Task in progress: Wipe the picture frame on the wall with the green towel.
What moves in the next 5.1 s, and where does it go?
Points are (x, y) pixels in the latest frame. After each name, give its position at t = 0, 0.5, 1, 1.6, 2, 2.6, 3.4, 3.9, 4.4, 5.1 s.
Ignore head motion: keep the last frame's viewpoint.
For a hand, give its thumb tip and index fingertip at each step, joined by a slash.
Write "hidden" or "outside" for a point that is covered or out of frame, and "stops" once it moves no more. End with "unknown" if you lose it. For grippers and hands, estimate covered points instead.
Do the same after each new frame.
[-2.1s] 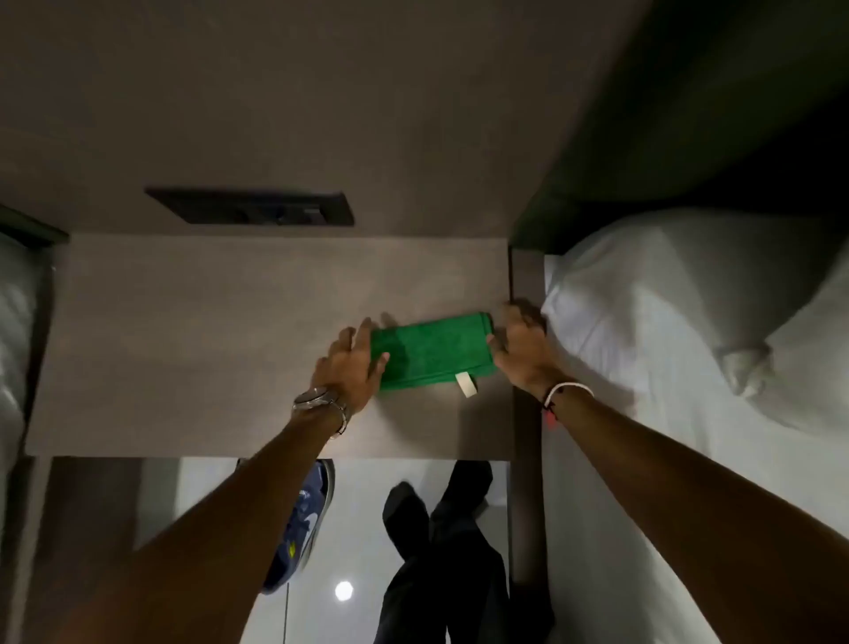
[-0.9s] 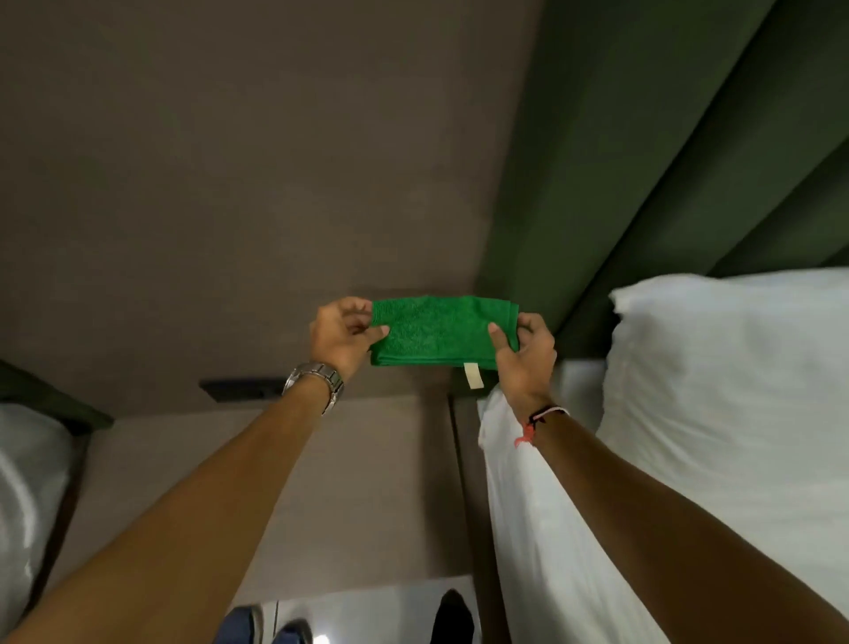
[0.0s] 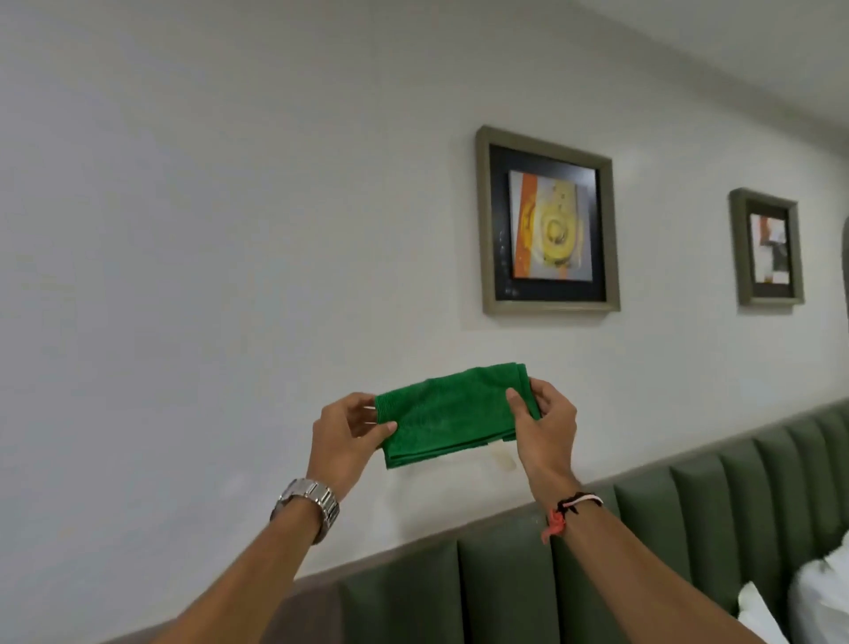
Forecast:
green folded towel: (455, 414) (536, 302) (513, 266) (515, 273) (515, 275) (512, 270) (515, 293) (515, 280) (521, 330) (534, 339)
left hand: (394, 428)/(387, 405) (446, 302)/(417, 255) (477, 262)/(478, 189) (483, 255)/(488, 177) (484, 255)/(487, 177) (485, 255)/(486, 173) (487, 257)/(487, 175) (489, 259)/(488, 177) stops
right hand: (513, 389)/(513, 380) (537, 257)/(541, 244) (510, 222)/(520, 208) (496, 262)/(510, 221) (493, 266)/(510, 225) (481, 282)/(501, 221) (484, 308)/(502, 246) (480, 285)/(502, 229) (498, 344)/(506, 283) (510, 347)/(517, 293)

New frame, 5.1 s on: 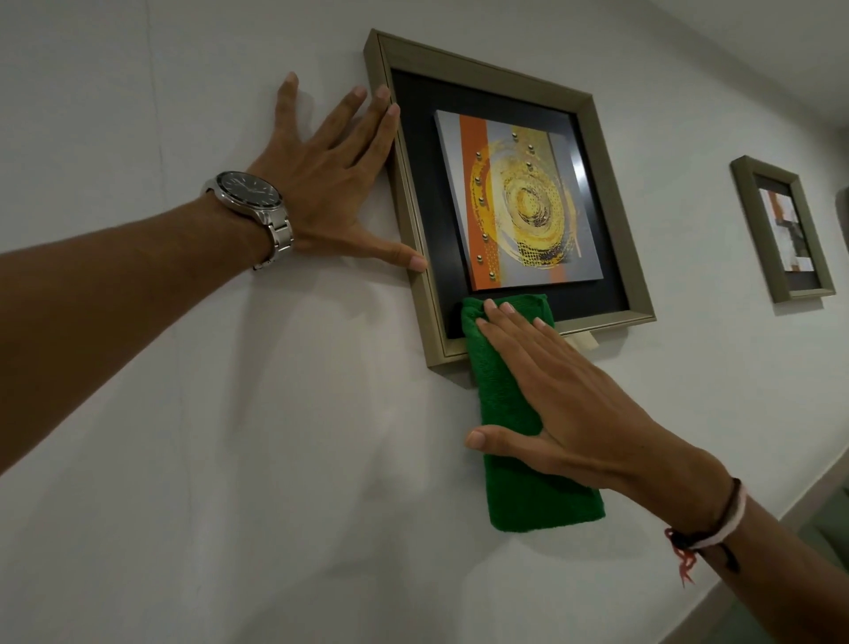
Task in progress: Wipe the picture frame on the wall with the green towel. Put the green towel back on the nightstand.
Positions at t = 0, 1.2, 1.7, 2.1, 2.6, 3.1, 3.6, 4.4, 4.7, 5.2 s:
green folded towel: (525, 412) (530, 399) (517, 402) (495, 421) (520, 420) (514, 424) (471, 416) outside hidden hidden
left hand: (418, 252)/(390, 96) (417, 252)/(389, 96) (416, 253)/(389, 94) (419, 250)/(392, 92) (418, 252)/(390, 95) (418, 258)/(385, 119) (338, 331)/(288, 156) unknown
right hand: (472, 439)/(477, 312) (475, 372)/(514, 294) (469, 391)/(497, 299) (436, 420)/(459, 312) (471, 402)/(477, 315) (480, 349)/(469, 309) (440, 337)/(458, 324) outside unknown

